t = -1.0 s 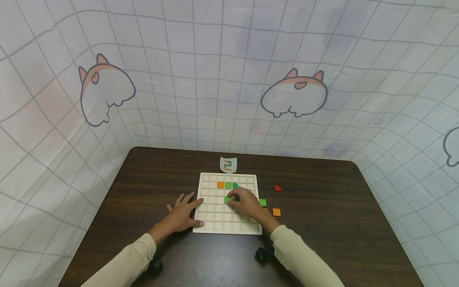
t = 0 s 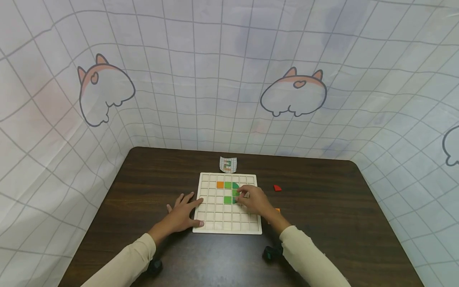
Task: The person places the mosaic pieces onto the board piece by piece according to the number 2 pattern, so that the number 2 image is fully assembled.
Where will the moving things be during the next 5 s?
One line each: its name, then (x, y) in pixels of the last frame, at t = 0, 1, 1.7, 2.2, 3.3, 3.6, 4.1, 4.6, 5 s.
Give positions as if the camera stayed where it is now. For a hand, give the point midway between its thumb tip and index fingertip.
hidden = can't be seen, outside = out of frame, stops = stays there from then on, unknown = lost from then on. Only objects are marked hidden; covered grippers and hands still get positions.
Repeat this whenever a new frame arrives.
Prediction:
red quarter-circle tile: (277, 188) (277, 187) (277, 187) (276, 187) (272, 188) (264, 187) (252, 189) (241, 192) (232, 194)
right hand: (235, 193) (273, 184) (274, 185) (274, 186) (267, 186) (260, 186) (249, 189) (238, 191) (230, 194)

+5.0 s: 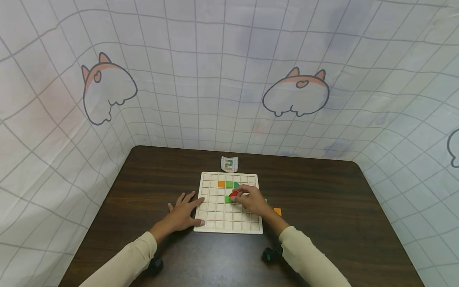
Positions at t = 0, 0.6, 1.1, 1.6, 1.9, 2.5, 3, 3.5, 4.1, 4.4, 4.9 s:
red quarter-circle tile: (234, 194) (226, 197) (223, 197) stops
right hand: (231, 194) (223, 196) (221, 197) (221, 196) (221, 197) (221, 196) (221, 196) (221, 197) (232, 194) (246, 193) (261, 198)

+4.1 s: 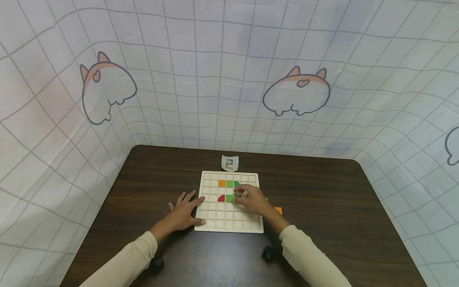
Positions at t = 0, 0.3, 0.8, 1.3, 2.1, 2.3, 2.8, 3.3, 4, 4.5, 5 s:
green square tile: (264, 201) (264, 201) (264, 201) (265, 199) (265, 200) (265, 199) (265, 195) (263, 195) (249, 200) (240, 201) (231, 203)
right hand: (232, 193) (246, 193) (261, 197) (262, 198) (262, 198) (262, 197) (261, 194) (260, 195) (248, 199) (238, 200) (231, 201)

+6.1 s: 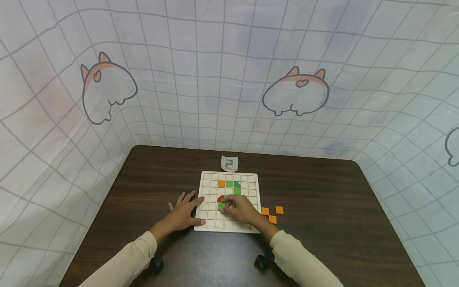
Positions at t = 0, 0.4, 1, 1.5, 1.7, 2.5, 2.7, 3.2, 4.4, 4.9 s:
right hand: (221, 204) (220, 204) (220, 204) (225, 202) (232, 200) (262, 200) (268, 201) (276, 206) (276, 207) (275, 201)

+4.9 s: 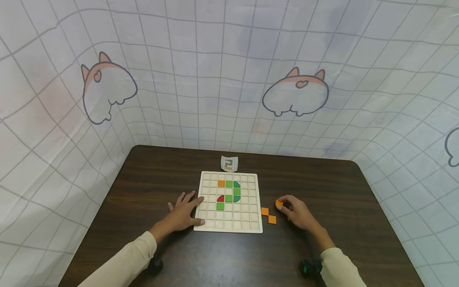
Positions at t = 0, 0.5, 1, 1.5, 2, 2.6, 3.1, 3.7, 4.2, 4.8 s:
orange square tile: (279, 204) (277, 204) (270, 204) (258, 206) (244, 212) (231, 213) (223, 214) (220, 214) stops
right hand: (275, 202) (274, 203) (267, 202) (255, 205) (241, 210) (230, 211) (221, 212) stops

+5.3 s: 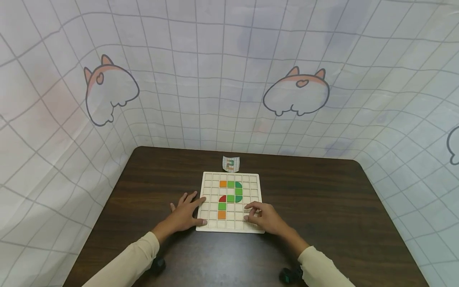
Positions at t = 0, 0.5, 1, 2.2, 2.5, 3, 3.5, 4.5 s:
orange square tile: (274, 219) (274, 218) (274, 217) (277, 213) (277, 213) (267, 211) (251, 210) (232, 214)
right hand: (243, 211) (263, 212) (269, 213) (272, 211) (272, 212) (262, 210) (249, 209) (230, 213)

